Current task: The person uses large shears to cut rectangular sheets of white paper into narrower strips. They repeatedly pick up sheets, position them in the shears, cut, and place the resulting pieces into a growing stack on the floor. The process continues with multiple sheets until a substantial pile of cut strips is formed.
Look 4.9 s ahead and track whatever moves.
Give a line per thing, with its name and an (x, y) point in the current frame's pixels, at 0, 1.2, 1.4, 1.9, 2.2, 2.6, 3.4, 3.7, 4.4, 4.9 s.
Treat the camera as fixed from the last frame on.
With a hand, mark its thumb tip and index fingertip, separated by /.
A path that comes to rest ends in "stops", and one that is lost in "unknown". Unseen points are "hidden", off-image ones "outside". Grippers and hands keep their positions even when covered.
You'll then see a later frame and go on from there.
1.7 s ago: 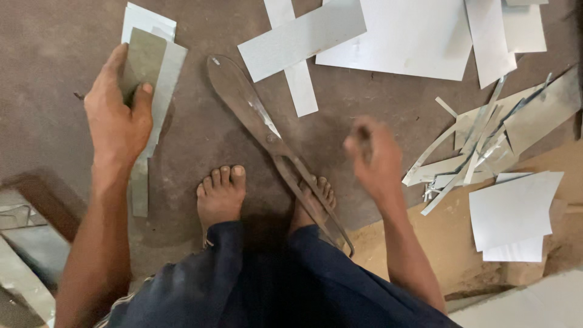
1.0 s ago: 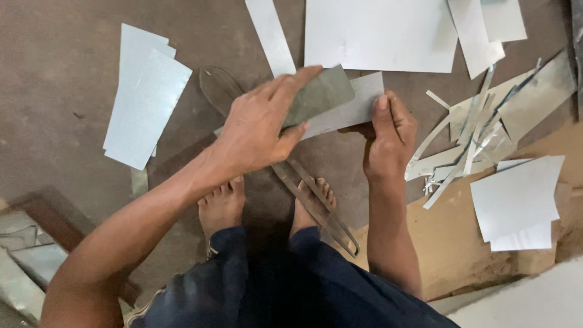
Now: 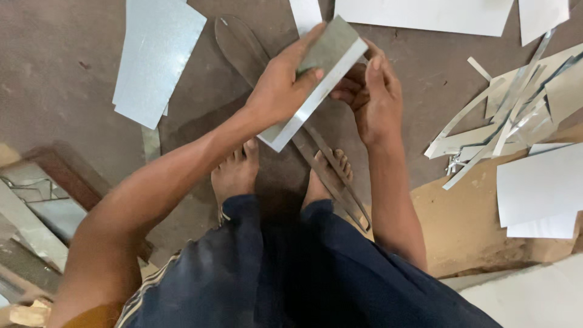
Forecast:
grey-green rectangular template: (314, 73) (184, 21) (162, 12) (207, 50) (206, 51) (192, 41) (203, 52) (196, 53) (153, 63) (119, 70)
large metal shears: (296, 128) (297, 116) (304, 111) (304, 120) (302, 116) (300, 115) (302, 118) (300, 119) (291, 116) (291, 116)
short white rectangular sheet: (321, 94) (204, 26) (182, 13) (211, 71) (209, 70) (197, 62) (209, 68) (210, 68) (184, 75) (183, 78)
right hand: (376, 59)/(357, 42) (346, 211)/(357, 196) (354, 223)/(351, 201) (353, 236)/(352, 207) (352, 235)/(353, 208) (351, 233)/(350, 206) (349, 235)/(349, 207) (338, 218)/(340, 217) (417, 137)/(431, 113) outside

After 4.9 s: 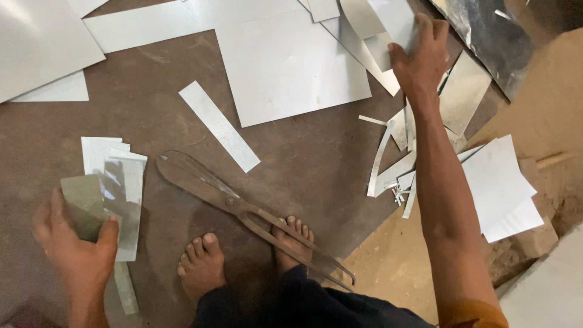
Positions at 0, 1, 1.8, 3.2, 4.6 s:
grey-green rectangular template: (86, 214) (129, 185) (249, 152) (267, 169) (153, 177)
large metal shears: (239, 206) (239, 206) (239, 206) (239, 206) (260, 204)
long white sheet strip: (383, 32) (349, 1) (269, 123) (274, 112) (233, 104)
long narrow white offcut: (403, 20) (336, 115) stops
left hand: (113, 223)/(51, 194) (157, 190)/(114, 150) (266, 147)/(249, 123) (278, 153)/(253, 127) (161, 184)/(164, 145)
right hand: (388, 47)/(417, 10) (347, 8)/outside (267, 238)/(267, 193) (265, 225)/(278, 194) (341, 293)/(336, 273)

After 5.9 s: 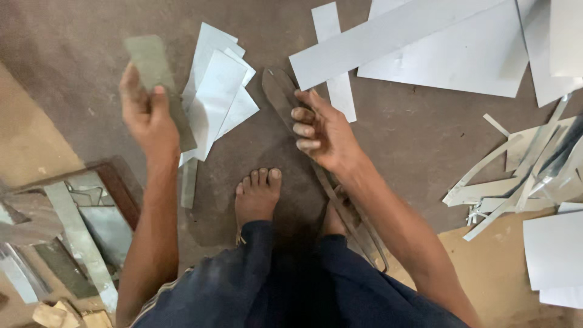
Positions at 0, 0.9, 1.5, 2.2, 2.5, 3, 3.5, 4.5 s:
grey-green rectangular template: (162, 91) (376, 145) (344, 129) (249, 90) (252, 93) (250, 97) (193, 92) (352, 115)
large metal shears: (314, 162) (314, 162) (319, 158) (324, 160) (324, 164) (325, 168) (317, 155) (317, 155)
long white sheet strip: (392, 33) (436, 84) (419, 83) (350, 55) (357, 55) (355, 58) (388, 41) (381, 56)
white rectangular cut piece: hidden hidden hidden hidden hidden hidden (223, 93) (210, 106)
left hand: (162, 84)/(135, 53) (396, 140)/(390, 102) (340, 137)/(357, 94) (248, 93)/(265, 58) (254, 99)/(271, 64) (253, 101)/(269, 67) (187, 97)/(178, 76) (369, 98)/(355, 60)
right hand: (315, 91)/(299, 97) (324, 203)/(341, 189) (339, 227)/(363, 205) (362, 276)/(363, 260) (358, 273)/(361, 255) (358, 268)/(361, 264) (344, 134)/(328, 128) (327, 177)/(350, 167)

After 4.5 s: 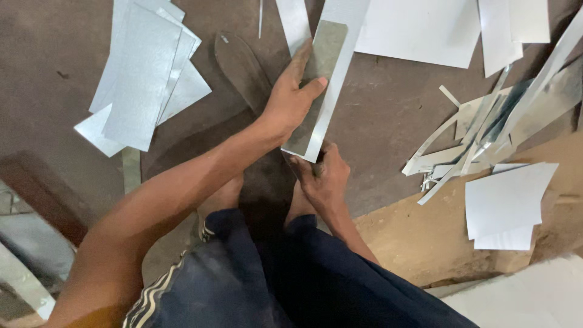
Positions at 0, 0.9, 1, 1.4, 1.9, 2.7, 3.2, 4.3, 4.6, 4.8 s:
grey-green rectangular template: (315, 89) (190, 32) (176, 25) (202, 62) (201, 64) (107, 55) (328, 115) (217, 52) (185, 34) (208, 65)
large metal shears: (276, 132) (294, 125) (295, 126) (297, 137) (301, 138) (282, 132) (282, 132) (286, 133) (294, 129) (295, 133)
long white sheet strip: (343, 23) (261, 9) (253, 8) (322, 19) (322, 20) (367, 35) (347, 124) (226, 72) (191, 57) (209, 91)
right hand: (292, 158)/(315, 145) (331, 236)/(334, 223) (331, 240)/(333, 227) (332, 241)/(331, 229) (325, 229)/(328, 223) (428, 28)/(434, 11) (397, 132)/(410, 88) (324, 227)/(339, 210) (336, 241)/(335, 218) (337, 247)/(336, 222)

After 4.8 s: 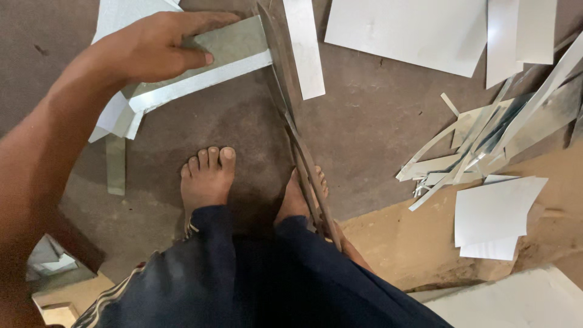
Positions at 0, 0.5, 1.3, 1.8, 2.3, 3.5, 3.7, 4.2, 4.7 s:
grey-green rectangular template: (205, 53) (202, 54) (126, 43) (114, 45) (156, 56) (302, 52) (308, 65) (319, 35) (288, 85)
large metal shears: (291, 129) (291, 130) (273, 134) stops
long white sheet strip: (204, 80) (204, 80) (148, 59) (126, 48) stops
long white sheet strip: hidden hidden (546, 19) (518, 3) outside (330, 58) (334, 67) (336, 66) (334, 37)
left hand: (210, 61)/(229, 18) (210, 62)/(228, 19) (134, 72)/(91, 12) (144, 80)/(96, 12) (183, 73)/outside (337, 38)/outside (341, 39)/(337, 33) outside (316, 79)/(300, 20)
right hand: (325, 247)/(326, 223) (315, 236)/(313, 224) (378, 151)/(395, 129) (523, 31)/(520, 25) outside (300, 185)/(308, 166) (315, 186)/(317, 176) (314, 180)/(313, 170) (306, 155)/(317, 128)

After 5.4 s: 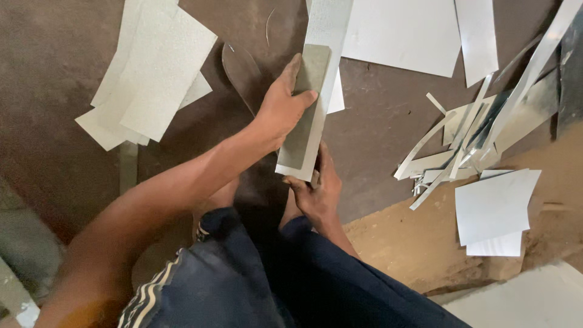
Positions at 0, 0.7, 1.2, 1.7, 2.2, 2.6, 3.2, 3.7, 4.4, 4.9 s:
grey-green rectangular template: (304, 107) (190, 58) (192, 65) (194, 63) (155, 52) (117, 65) (298, 108) (337, 123) (168, 25) (193, 71)
large metal shears: (269, 128) (280, 147) (285, 140) (284, 138) (271, 144) (280, 124) (280, 124) (280, 124) (286, 142) (287, 142)
long white sheet strip: (326, 41) (277, 16) (311, 24) (313, 23) (344, 12) (344, 12) (361, 51) (384, 56) (257, 15) (312, 32)
white rectangular cut piece: hidden hidden hidden hidden (192, 59) (169, 67) stops
left hand: (320, 90)/(302, 49) (204, 62)/(213, 9) (201, 72)/(222, 26) (204, 72)/(226, 24) (169, 72)/(142, 4) (109, 60)/(86, 26) (325, 103)/(319, 56) (352, 116)/(349, 74) (183, 28)/(159, 13) (204, 76)/(220, 35)
right hand: (284, 174)/(320, 138) (322, 239)/(335, 225) (327, 249)/(323, 230) (319, 245)/(318, 229) (315, 233)/(321, 225) (285, 75)/(268, 76) (302, 162)/(291, 157) (297, 173)/(321, 161) (323, 254)/(323, 234) (324, 254)/(323, 235)

